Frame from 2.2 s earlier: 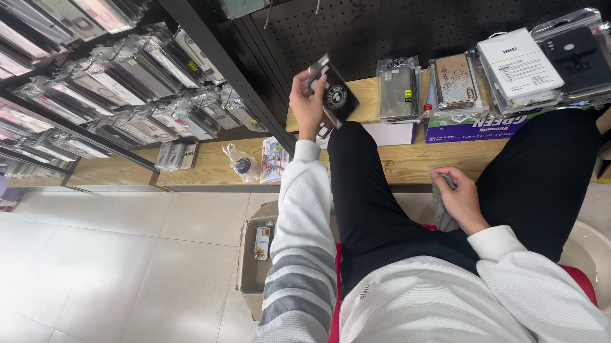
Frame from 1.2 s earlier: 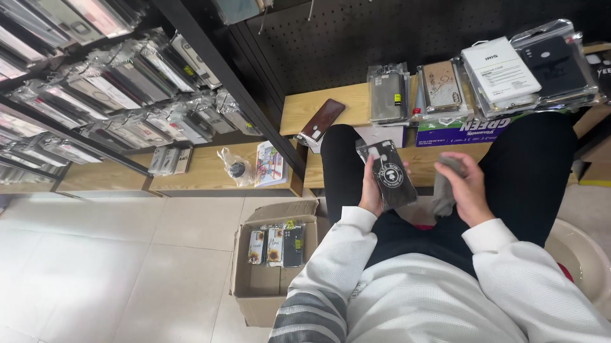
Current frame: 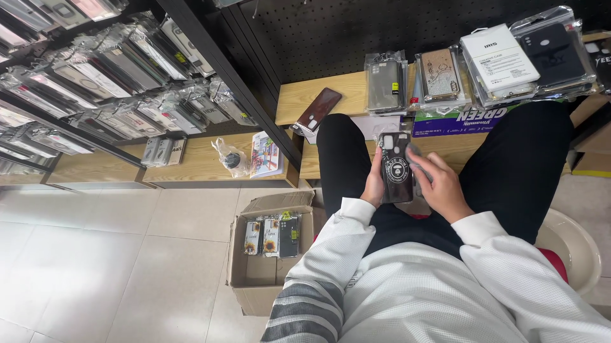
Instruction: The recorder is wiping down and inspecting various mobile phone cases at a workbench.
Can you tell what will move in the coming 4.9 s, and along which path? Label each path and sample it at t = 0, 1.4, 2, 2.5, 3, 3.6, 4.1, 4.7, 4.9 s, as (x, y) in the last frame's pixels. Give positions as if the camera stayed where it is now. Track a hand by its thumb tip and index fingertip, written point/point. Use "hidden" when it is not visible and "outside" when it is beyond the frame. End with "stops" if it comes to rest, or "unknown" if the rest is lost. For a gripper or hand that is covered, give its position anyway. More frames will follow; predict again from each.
black logo phone case in clear wrapper: (396, 168) (396, 168) (407, 178) (388, 163) (374, 160) (394, 167) (399, 169) (400, 170) (381, 161)
gray cleaning cloth: (421, 169) (411, 174) (420, 165) (405, 193) (401, 196) (418, 182) (423, 180) (425, 181) (411, 189)
left hand: (378, 144)/(400, 149) (379, 145)/(401, 148) (397, 148)/(410, 149) (364, 141)/(392, 147) (356, 144)/(381, 145) (377, 144)/(399, 149) (388, 144)/(405, 151) (390, 143)/(406, 153) (360, 141)/(381, 142)
right hand: (414, 168)/(406, 154) (405, 175)/(396, 165) (414, 171)/(404, 154) (400, 183)/(387, 171) (398, 184)/(382, 175) (412, 170)/(400, 160) (418, 166)/(408, 152) (422, 163)/(412, 147) (406, 175)/(397, 167)

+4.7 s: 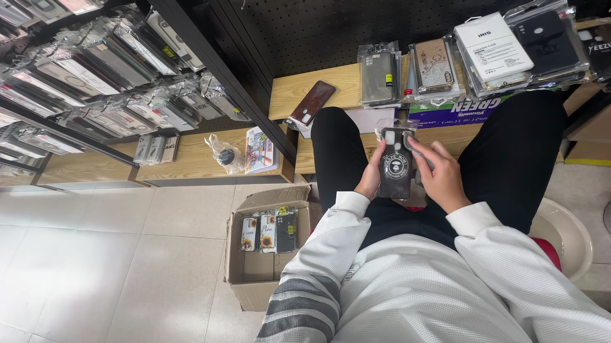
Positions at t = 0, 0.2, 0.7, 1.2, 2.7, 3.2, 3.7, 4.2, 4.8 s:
black logo phone case in clear wrapper: (395, 163) (376, 154) (369, 151) (394, 163) (394, 161) (389, 158) (373, 151) stops
gray cleaning cloth: (420, 173) (406, 181) (395, 190) (406, 178) (425, 168) (420, 171) (411, 180) (406, 181) (392, 192)
left hand: (385, 136)/(401, 145) (354, 134)/(376, 135) (346, 136)/(371, 131) (368, 142)/(385, 146) (377, 138)/(397, 144) (366, 138)/(385, 140) (350, 138)/(369, 137) (347, 140)/(364, 135) (348, 136)/(378, 131)
right hand: (417, 155)/(407, 140) (401, 168)/(392, 159) (393, 181)/(381, 176) (398, 173)/(387, 164) (420, 152)/(412, 140) (412, 157)/(405, 145) (402, 163)/(394, 153) (401, 169)/(390, 161) (388, 183)/(379, 178)

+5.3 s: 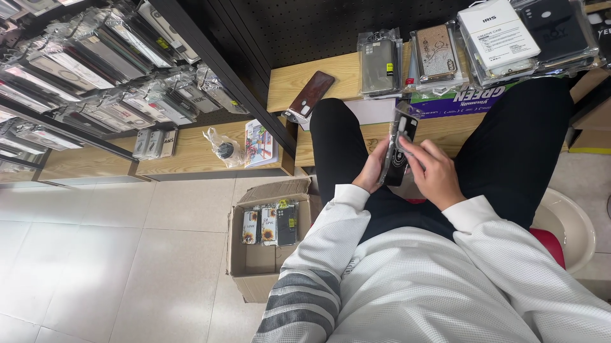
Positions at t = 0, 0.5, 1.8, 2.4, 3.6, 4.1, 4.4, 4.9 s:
black logo phone case in clear wrapper: (399, 150) (403, 155) (388, 145) (403, 156) (402, 154) (407, 155) (408, 158) (399, 151)
gray cleaning cloth: (413, 164) (417, 161) (396, 182) (424, 156) (417, 154) (429, 155) (435, 152) (436, 150)
left hand: (386, 136)/(403, 139) (401, 138)/(410, 140) (363, 123)/(383, 129) (388, 133)/(409, 139) (402, 135)/(404, 138) (413, 146)/(425, 146) (411, 146)/(420, 146) (383, 129)/(400, 136)
right hand: (409, 157)/(398, 142) (412, 152)/(402, 137) (389, 173)/(377, 167) (417, 149)/(410, 133) (409, 150)/(404, 137) (425, 141)/(425, 125) (431, 138)/(428, 124) (432, 138)/(430, 124)

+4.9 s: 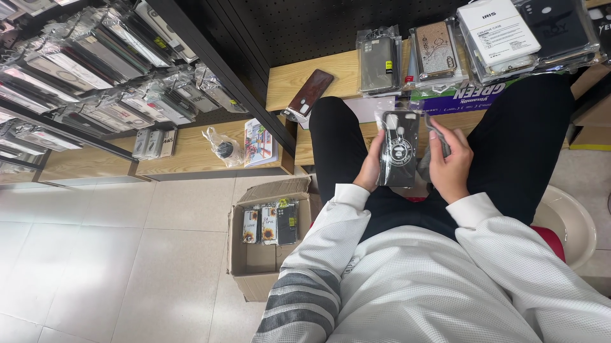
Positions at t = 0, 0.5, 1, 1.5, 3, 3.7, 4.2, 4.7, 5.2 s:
black logo phone case in clear wrapper: (399, 149) (391, 154) (398, 159) (404, 160) (404, 156) (392, 144) (388, 142) (371, 137) (397, 148)
gray cleaning cloth: (436, 148) (412, 162) (422, 156) (423, 153) (425, 151) (416, 162) (415, 159) (408, 163) (428, 150)
left hand: (382, 127)/(400, 134) (389, 138)/(389, 127) (388, 129)/(406, 143) (400, 141)/(404, 143) (389, 134)/(408, 147) (387, 125)/(386, 130) (370, 126)/(380, 127) (350, 125)/(368, 129) (382, 128)/(395, 135)
right hand: (432, 135)/(430, 121) (405, 150)/(397, 139) (415, 143)/(410, 131) (416, 144)/(409, 128) (419, 146)/(412, 129) (410, 148)/(404, 137) (408, 147)/(399, 136) (398, 155)/(390, 147) (425, 136)/(417, 124)

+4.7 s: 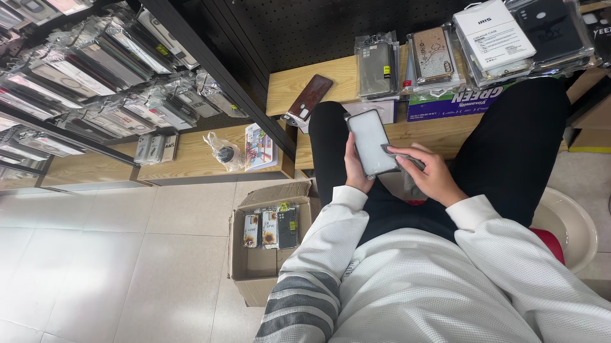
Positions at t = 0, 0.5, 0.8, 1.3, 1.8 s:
black logo phone case in clear wrapper: (370, 142) (396, 153) (382, 145) (400, 155) (398, 154)
gray cleaning cloth: (408, 168) (427, 155) (411, 167) (426, 155) (415, 163)
left hand: (350, 130)/(367, 133) (381, 133)/(394, 140) (362, 128)/(380, 136) (387, 139)/(398, 144) (378, 138)/(399, 139)
right hand: (398, 159)/(389, 151) (423, 141)/(415, 129) (404, 154)/(395, 145) (421, 145)/(412, 130) (407, 156)/(399, 140)

